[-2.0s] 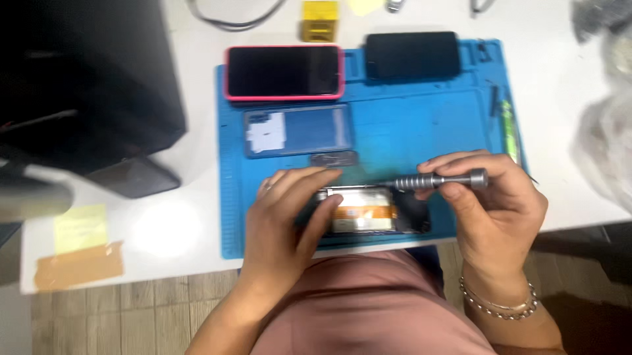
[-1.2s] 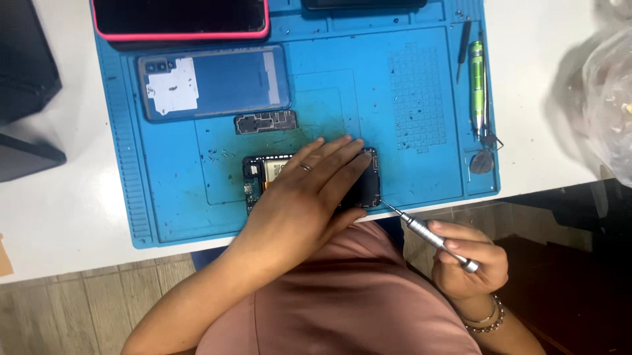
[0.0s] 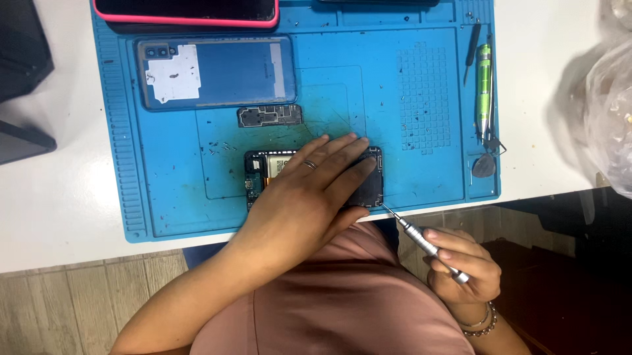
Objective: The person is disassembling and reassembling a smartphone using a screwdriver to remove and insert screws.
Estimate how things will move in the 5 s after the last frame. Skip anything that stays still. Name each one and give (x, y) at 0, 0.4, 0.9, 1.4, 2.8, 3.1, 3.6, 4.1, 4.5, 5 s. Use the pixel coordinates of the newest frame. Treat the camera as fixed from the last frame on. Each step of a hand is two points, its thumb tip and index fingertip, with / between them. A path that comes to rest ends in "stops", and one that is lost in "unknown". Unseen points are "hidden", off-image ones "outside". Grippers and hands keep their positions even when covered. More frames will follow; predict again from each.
silver precision screwdriver: (425, 244) (422, 244) (423, 242) (429, 241) (417, 207) (418, 210) (422, 214) (418, 223) (415, 208) (416, 214)
left hand: (366, 211)/(371, 164) (365, 210)/(369, 163) (363, 211)/(370, 163) (365, 209)/(375, 193) (351, 231)/(373, 204) (353, 229)/(374, 204) (351, 228)/(373, 205) (351, 226)/(373, 208) (339, 229)/(373, 208) (346, 226)/(368, 207)
right hand: (434, 261)/(444, 256) (430, 263)/(441, 257) (432, 261)/(443, 255) (442, 261)/(449, 253) (422, 220)/(459, 198) (397, 222)/(455, 202) (417, 221)/(465, 208) (393, 220)/(451, 226) (407, 216)/(448, 193) (387, 219)/(462, 219)

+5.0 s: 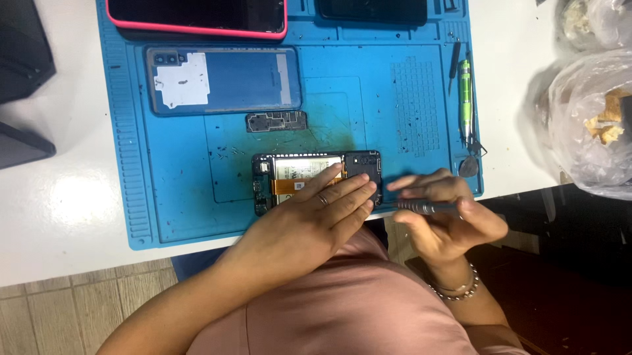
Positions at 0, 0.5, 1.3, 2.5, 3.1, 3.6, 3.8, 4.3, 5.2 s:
silver precision screwdriver: (422, 206) (417, 214) (427, 197) (415, 210) (439, 206) (437, 234) (407, 256) (396, 258) (373, 252)
left hand: (352, 223)/(373, 204) (350, 224)/(369, 204) (347, 225)/(371, 202) (348, 225)/(370, 202) (352, 222)/(371, 202) (355, 211)/(379, 192) (355, 207)/(373, 191) (366, 216)/(378, 192) (368, 225)/(378, 192)
right hand: (393, 214)/(466, 206) (385, 218)/(453, 217) (401, 202)/(471, 188) (396, 214)/(455, 209) (420, 211)/(492, 202) (406, 227)/(486, 229) (381, 248)/(405, 253) (383, 248)/(396, 260) (376, 258)/(359, 247)

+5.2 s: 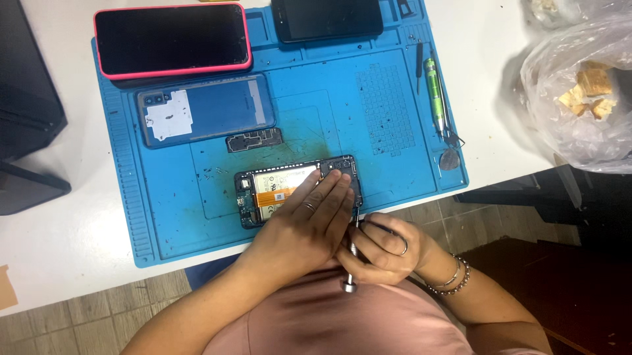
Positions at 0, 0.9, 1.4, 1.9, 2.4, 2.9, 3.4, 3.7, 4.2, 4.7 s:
silver precision screwdriver: (354, 251) (368, 217) (373, 223) (441, 118) (406, 52) (416, 41) (392, 69) (385, 74) (408, 85) (401, 174)
left hand: (345, 225)/(352, 193) (337, 226)/(351, 197) (333, 225)/(348, 196) (337, 226)/(349, 196) (330, 229)/(349, 197) (331, 224)/(350, 195) (339, 227)/(349, 196) (345, 229)/(350, 194) (336, 227)/(347, 201) (335, 228)/(350, 206)
right hand: (355, 256)/(341, 248) (366, 208)/(367, 200) (364, 211)/(369, 201) (449, 130)/(423, 109) (398, 67)/outside (396, 56)/outside (369, 85)/(395, 48) (366, 89)/(388, 55) (389, 98)/(427, 40) (391, 179)/(420, 137)

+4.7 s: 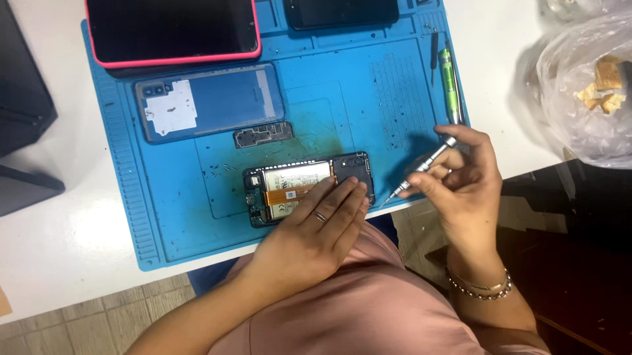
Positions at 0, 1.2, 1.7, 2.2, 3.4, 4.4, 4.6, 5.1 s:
silver precision screwdriver: (419, 172) (417, 172) (417, 175) (418, 176) (401, 206) (411, 197) (411, 201) (414, 194)
left hand: (351, 228)/(367, 204) (351, 227)/(368, 203) (350, 229)/(367, 203) (350, 229)/(366, 203) (353, 230)/(366, 206) (354, 237)/(368, 204) (362, 246)/(365, 209) (376, 257)/(374, 209)
right hand: (408, 177)/(439, 132) (407, 177)/(444, 134) (405, 184)/(444, 139) (405, 185)/(449, 140) (397, 219)/(431, 197) (388, 205)/(451, 179) (399, 212)/(451, 185) (393, 205)/(441, 173)

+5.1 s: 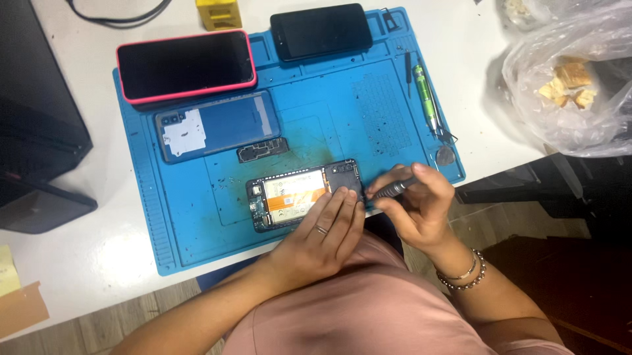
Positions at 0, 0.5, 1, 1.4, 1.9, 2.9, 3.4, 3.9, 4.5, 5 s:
silver precision screwdriver: (393, 189) (394, 195) (394, 194) (390, 187) (391, 192) (426, 184) (451, 140) (450, 118) (426, 121) (388, 159)
left hand: (365, 249)/(361, 207) (360, 232)/(368, 208) (357, 236)/(369, 209) (358, 233)/(366, 210) (356, 236)/(366, 211) (313, 225)/(297, 174) (318, 216)/(303, 178) (318, 215)/(307, 184) stops
right hand: (378, 203)/(412, 168) (370, 210)/(410, 180) (368, 215)/(405, 175) (367, 210)/(404, 166) (368, 211)/(407, 171) (397, 189)/(463, 154) (424, 136)/(533, 106) (443, 120)/(507, 87) (413, 120)/(455, 89) (370, 165)/(413, 120)

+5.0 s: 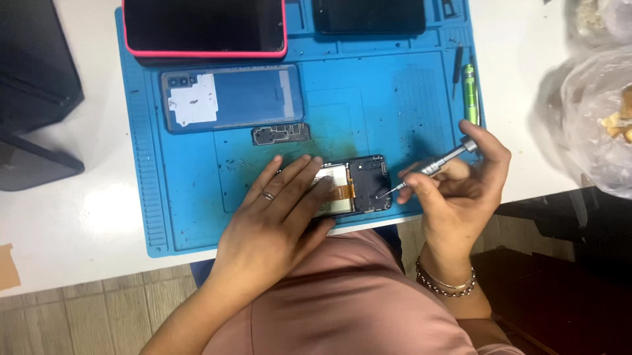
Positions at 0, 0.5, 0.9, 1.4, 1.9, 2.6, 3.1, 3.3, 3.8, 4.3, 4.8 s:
silver precision screwdriver: (428, 170) (397, 174) (393, 173) (395, 174) (395, 176) (396, 177) (397, 176) (400, 176) (399, 181) (383, 209) (372, 209)
left hand: (335, 217)/(329, 183) (330, 215)/(322, 181) (330, 216)/(320, 180) (330, 218)/(320, 181) (329, 216)/(320, 181) (325, 215)/(328, 192) (336, 228)/(351, 207) (334, 227)/(350, 207) (337, 227)/(349, 207) stops
right hand: (406, 173)/(466, 130) (372, 175)/(422, 129) (369, 175)/(421, 130) (371, 177)/(426, 132) (372, 178)/(428, 133) (373, 180)/(428, 134) (373, 181)/(427, 134) (377, 180)/(430, 135) (374, 192)/(431, 145) (390, 220)/(410, 193) (380, 218)/(402, 198)

